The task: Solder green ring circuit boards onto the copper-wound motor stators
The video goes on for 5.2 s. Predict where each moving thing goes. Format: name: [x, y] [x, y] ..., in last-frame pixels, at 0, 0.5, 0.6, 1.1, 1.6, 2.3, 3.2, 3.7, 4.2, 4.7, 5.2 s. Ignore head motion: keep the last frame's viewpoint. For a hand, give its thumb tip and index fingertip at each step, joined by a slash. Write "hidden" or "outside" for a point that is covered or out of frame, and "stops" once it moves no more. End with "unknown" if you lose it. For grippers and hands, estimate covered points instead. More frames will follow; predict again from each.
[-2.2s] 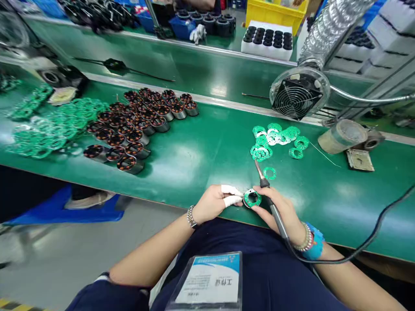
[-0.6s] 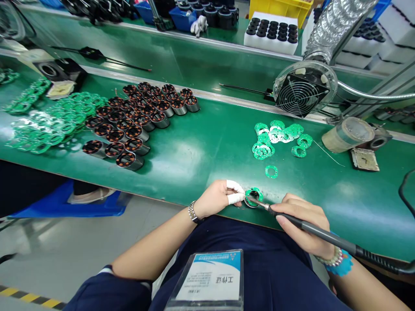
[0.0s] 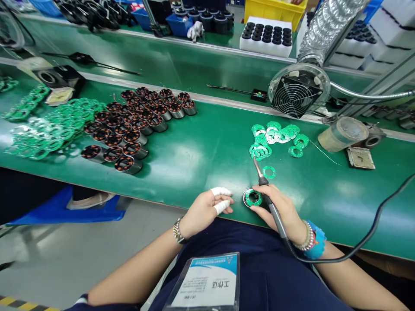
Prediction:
soldering iron: [272, 207] [270, 209] [273, 208] [268, 211] [306, 232] [310, 229] [326, 175] [299, 173] [280, 172] [289, 198] [290, 201]
motor stator with green ring board: [252, 199] [254, 206] [252, 208] [248, 209] [247, 198] [244, 195] [253, 111] [234, 74] [205, 68] stops
copper-wound motor stator: [128, 165] [128, 165] [128, 165] [128, 165] [128, 165] [128, 165] [128, 165] [128, 165] [128, 165] [141, 163] [231, 185]
green ring circuit board: [269, 173] [269, 173] [269, 173] [269, 173] [269, 173] [269, 173] [269, 173] [269, 173] [271, 170] [277, 188] [274, 192]
left hand: [235, 202]/[234, 194] [246, 201]/[249, 201] [245, 201]/[249, 200] [245, 202]/[243, 204] [243, 201]/[240, 204] [242, 201]/[240, 203] [247, 135]/[246, 113] [241, 92]/[229, 73] [221, 175]/[218, 150] [146, 168]/[147, 161] [221, 189]/[217, 168]
right hand: [254, 206]/[254, 190] [253, 206]/[253, 191] [255, 203]/[253, 191] [256, 202]/[249, 199] [280, 222]/[269, 215] [290, 220]/[280, 213] [310, 167]/[308, 161] unknown

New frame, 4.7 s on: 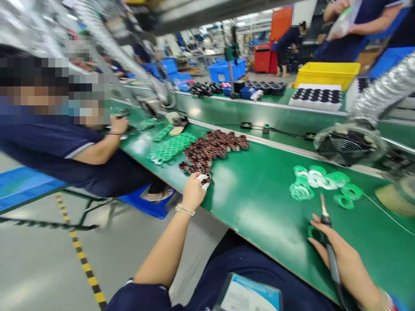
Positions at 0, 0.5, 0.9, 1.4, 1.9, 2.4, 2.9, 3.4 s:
soldering iron: [331, 251] [331, 255] [325, 252] [325, 255] [342, 265] [365, 272] stops
copper-wound motor stator: [205, 180] [268, 216] [278, 229] [285, 241] [285, 233] [287, 227] stops
green ring circuit board: [315, 234] [311, 237] [308, 232] [305, 232] [311, 234] stops
left hand: [207, 184]/[208, 179] [259, 217]/[258, 197] [281, 240]/[280, 221] [286, 256]/[293, 236] [284, 244]/[292, 229] [284, 237]/[294, 225] stops
right hand: [310, 241]/[311, 223] [315, 245]/[312, 229] [306, 238]/[306, 226] [306, 241]/[306, 229] [323, 246]/[318, 239] [338, 257]/[331, 251] stops

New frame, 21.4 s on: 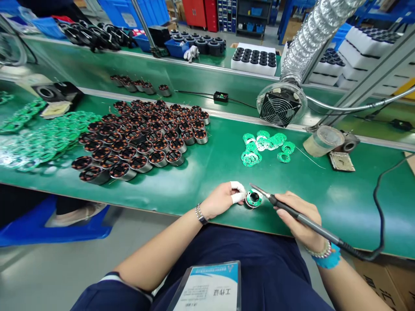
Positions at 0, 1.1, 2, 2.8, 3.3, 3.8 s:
soldering iron: [297, 216] [272, 200] [266, 206] [301, 226] [300, 225] [275, 208]
right hand: [278, 209]/[273, 201] [260, 204]/[255, 191] [255, 196]/[248, 191] [282, 218]/[273, 213] [281, 218]/[273, 212] [257, 206]/[257, 193]

